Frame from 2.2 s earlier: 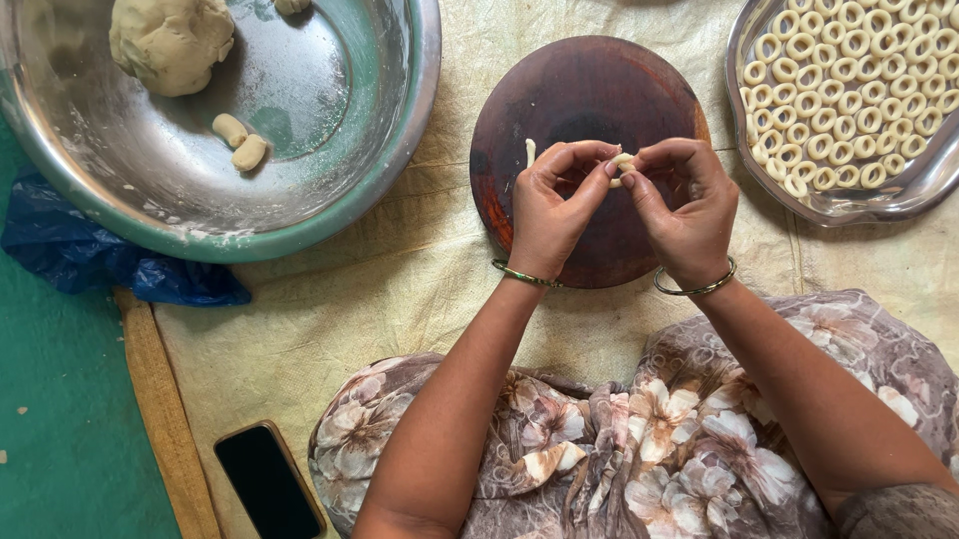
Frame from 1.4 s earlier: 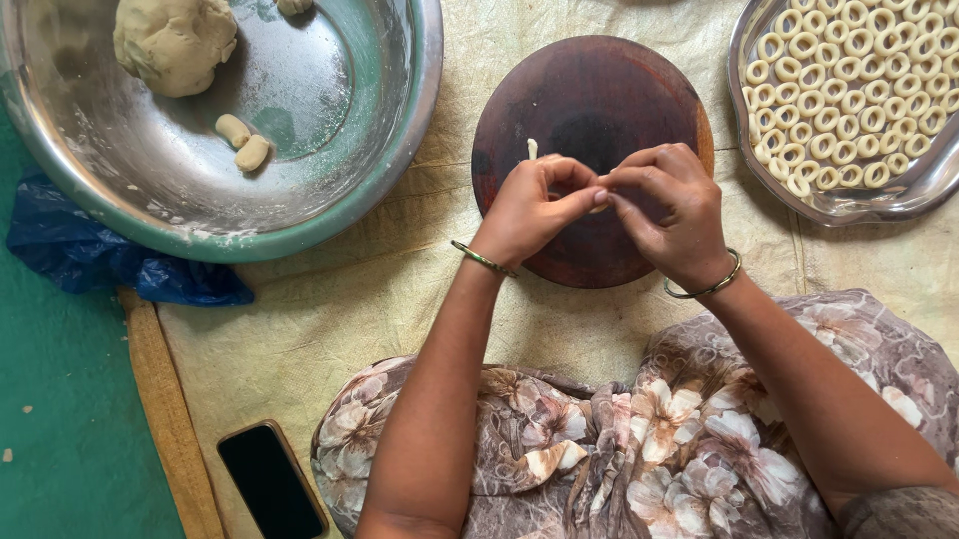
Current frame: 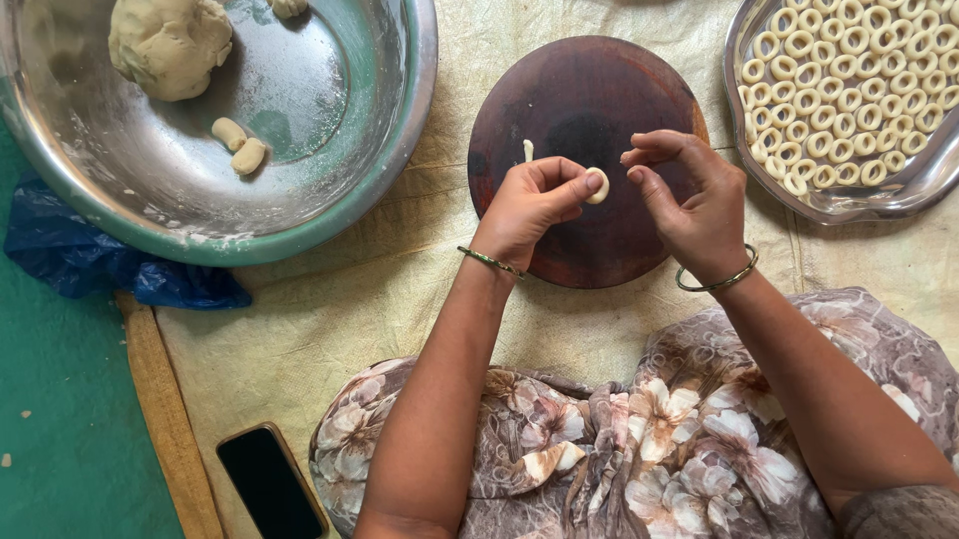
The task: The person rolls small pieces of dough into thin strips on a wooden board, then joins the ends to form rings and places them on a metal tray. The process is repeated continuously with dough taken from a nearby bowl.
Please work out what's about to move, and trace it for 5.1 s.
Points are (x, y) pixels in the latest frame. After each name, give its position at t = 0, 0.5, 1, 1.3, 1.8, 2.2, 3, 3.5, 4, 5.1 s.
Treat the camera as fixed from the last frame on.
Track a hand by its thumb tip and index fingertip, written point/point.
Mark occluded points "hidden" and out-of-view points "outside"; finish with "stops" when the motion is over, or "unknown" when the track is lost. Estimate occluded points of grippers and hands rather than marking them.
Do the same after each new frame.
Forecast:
small dough ring: (596, 186) (598, 180) (598, 182) (597, 173) (595, 161) (588, 167) (598, 158) (600, 152) (624, 156) (634, 171)
left hand: (597, 178)/(593, 185) (600, 180)/(597, 188) (607, 186)/(599, 192) (584, 170)/(595, 170) (579, 164)/(589, 164) (583, 166)/(591, 165) (592, 168)/(598, 165) (555, 134)/(598, 154) (616, 169)/(623, 167) (591, 164)/(593, 168)
right hand: (631, 170)/(637, 140) (609, 187)/(617, 157) (614, 183)/(622, 156) (632, 169)/(639, 139) (633, 167)/(638, 141) (633, 167)/(634, 145) (636, 165)/(636, 146) (633, 163)/(638, 143) (636, 156)/(635, 144) (656, 170)/(650, 161)

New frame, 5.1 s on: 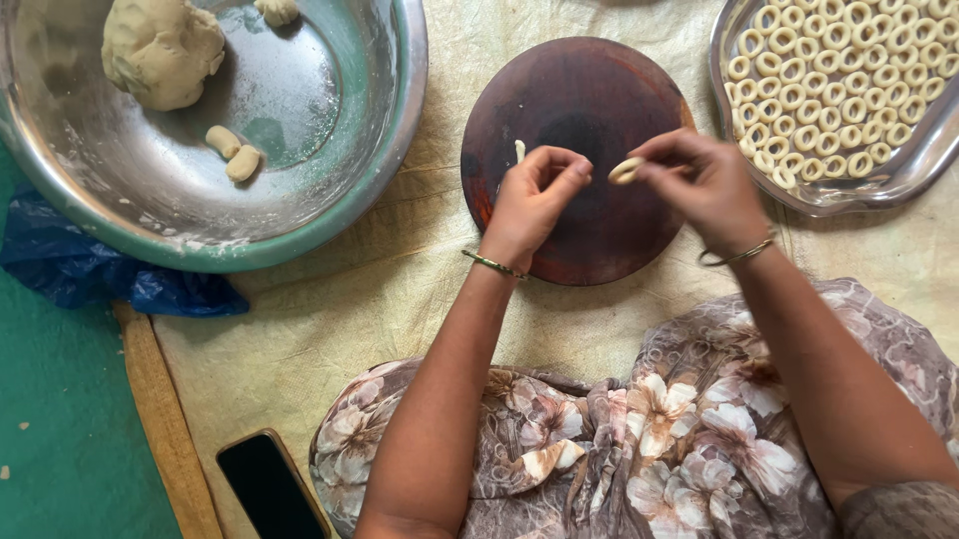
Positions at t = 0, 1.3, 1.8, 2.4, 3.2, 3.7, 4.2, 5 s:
small dough ring: (626, 171) (802, 176) (806, 177) (795, 186) (803, 184) stops
thin piece of dough: (520, 153) (516, 163) (539, 158) (549, 160) (580, 176) (584, 192) stops
left hand: (584, 164)/(586, 168) (531, 172)/(506, 176) (530, 175)/(517, 179) (543, 166)/(535, 160) (563, 179)/(578, 173) (567, 189)/(575, 186) stops
right hand: (648, 169)/(643, 161) (799, 173)/(809, 170) (805, 175)/(807, 166) (786, 186)/(798, 180) (654, 175)/(651, 141) (628, 189)/(625, 177) (799, 194)/(813, 186) (800, 187)/(808, 182)

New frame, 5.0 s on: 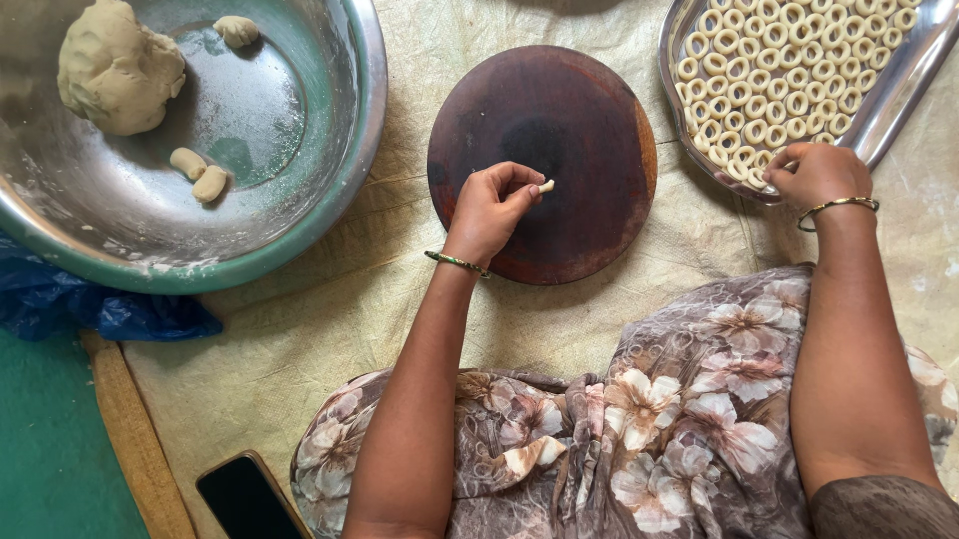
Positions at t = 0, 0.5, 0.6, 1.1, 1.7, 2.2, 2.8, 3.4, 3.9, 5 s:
small dough ring: (769, 180) (716, 194) stops
thin piece of dough: (545, 187) (505, 176) (505, 177) (492, 197) (491, 197) (490, 187) (491, 195) (479, 161) (492, 213) (499, 271)
left hand: (537, 187)/(543, 183) (486, 179)/(487, 162) (480, 174)/(481, 156) (458, 154)/(458, 140) (458, 149)/(458, 137) (455, 151)/(455, 139) (452, 151)/(452, 140) (450, 152)/(450, 141) (451, 153)/(451, 142) (481, 211)/(476, 197)
right hand: (765, 179)/(773, 174) (623, 154)/(622, 124) (567, 188)/(564, 143) (481, 267)/(505, 196) (490, 270)/(501, 199) (488, 243)/(508, 177) (468, 267)/(480, 194) (469, 200)/(484, 131) (463, 296)/(473, 224) (511, 274)/(512, 256)

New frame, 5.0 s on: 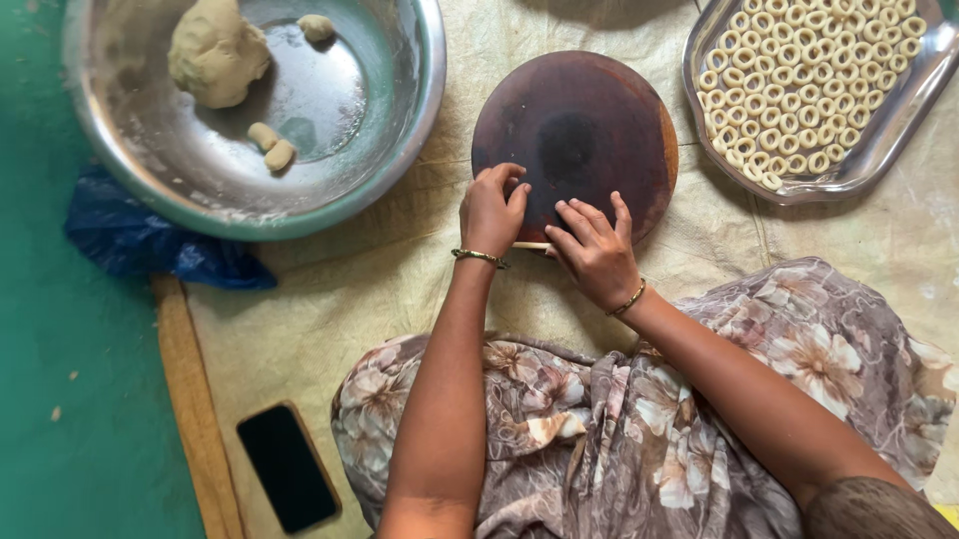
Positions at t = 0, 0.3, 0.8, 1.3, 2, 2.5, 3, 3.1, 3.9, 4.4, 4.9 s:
thin piece of dough: (538, 246) (558, 249) (592, 239) (571, 233) (579, 247) (567, 232) (575, 245) (575, 246) (577, 247) (573, 255) (576, 265)
left hand: (525, 186)/(521, 172) (550, 218)/(555, 213) (572, 247)/(584, 230) (554, 232)/(561, 220) (560, 236)/(557, 218) (549, 232)/(549, 219) (561, 234)/(556, 223) (561, 234)/(560, 226) (574, 239)/(574, 234) (569, 241)/(572, 241) (575, 260)/(569, 264)
right hand: (549, 249)/(551, 231) (565, 250)/(567, 242) (618, 235)/(606, 222) (602, 238)/(593, 232) (605, 224)/(601, 207) (599, 229)/(598, 221) (591, 235)/(593, 223) (590, 236)/(589, 226) (583, 247)/(582, 230) (582, 250)/(582, 244) (583, 256)/(577, 232)

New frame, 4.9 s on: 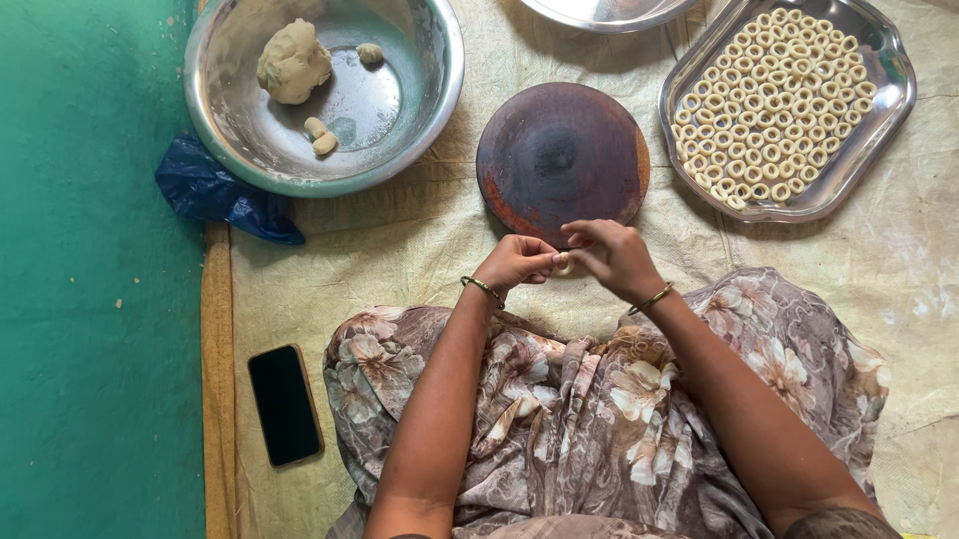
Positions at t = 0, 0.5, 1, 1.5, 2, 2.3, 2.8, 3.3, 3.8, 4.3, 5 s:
thin piece of dough: (562, 262) (561, 254) (560, 261) (556, 237) (544, 234) (548, 231) (548, 235) (541, 237) (548, 228) (553, 237) (550, 229)
left hand: (562, 258)/(557, 263) (555, 245)/(558, 253) (566, 259)/(558, 264) (545, 232)/(552, 239) (542, 227)/(544, 233) (545, 233)/(548, 230) (537, 223)/(550, 234) (536, 221)/(547, 236) (544, 228)/(548, 230) stops

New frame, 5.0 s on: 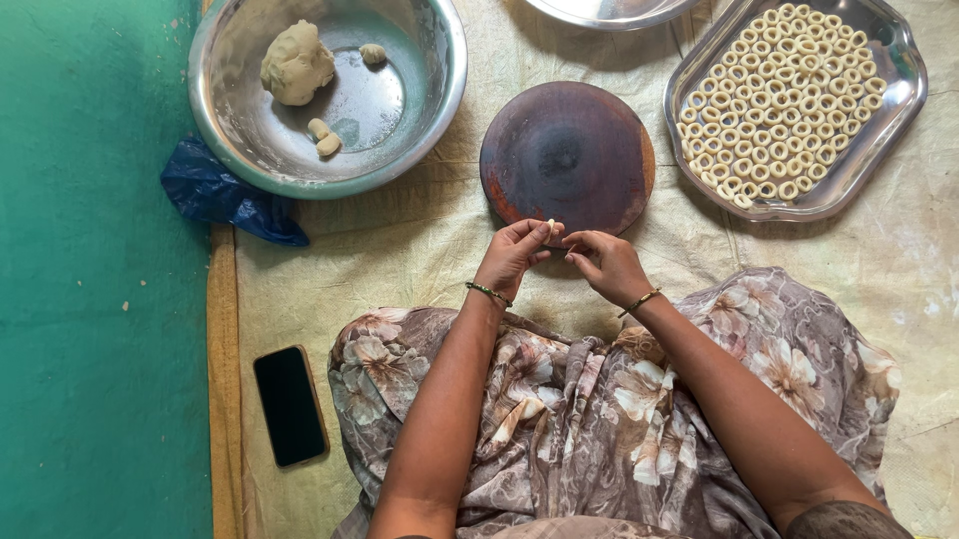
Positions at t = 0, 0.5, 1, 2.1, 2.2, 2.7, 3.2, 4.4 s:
thin piece of dough: (551, 229) (576, 231) (575, 241) (572, 257) (572, 257) (574, 251) (569, 243) (549, 225)
left hand: (546, 225)/(553, 229) (573, 236)/(582, 233) (569, 241)/(568, 236) (567, 243)/(568, 254) (567, 245)/(569, 254) (567, 246)/(571, 250) (563, 241)/(568, 244) (554, 230)/(562, 228)
right hand: (570, 257)/(568, 244) (582, 232)/(585, 220) (582, 238)/(579, 235) (573, 250)/(568, 240) (573, 252)/(567, 232) (583, 242)/(579, 225) (589, 234)/(586, 219) (592, 235)/(586, 224)

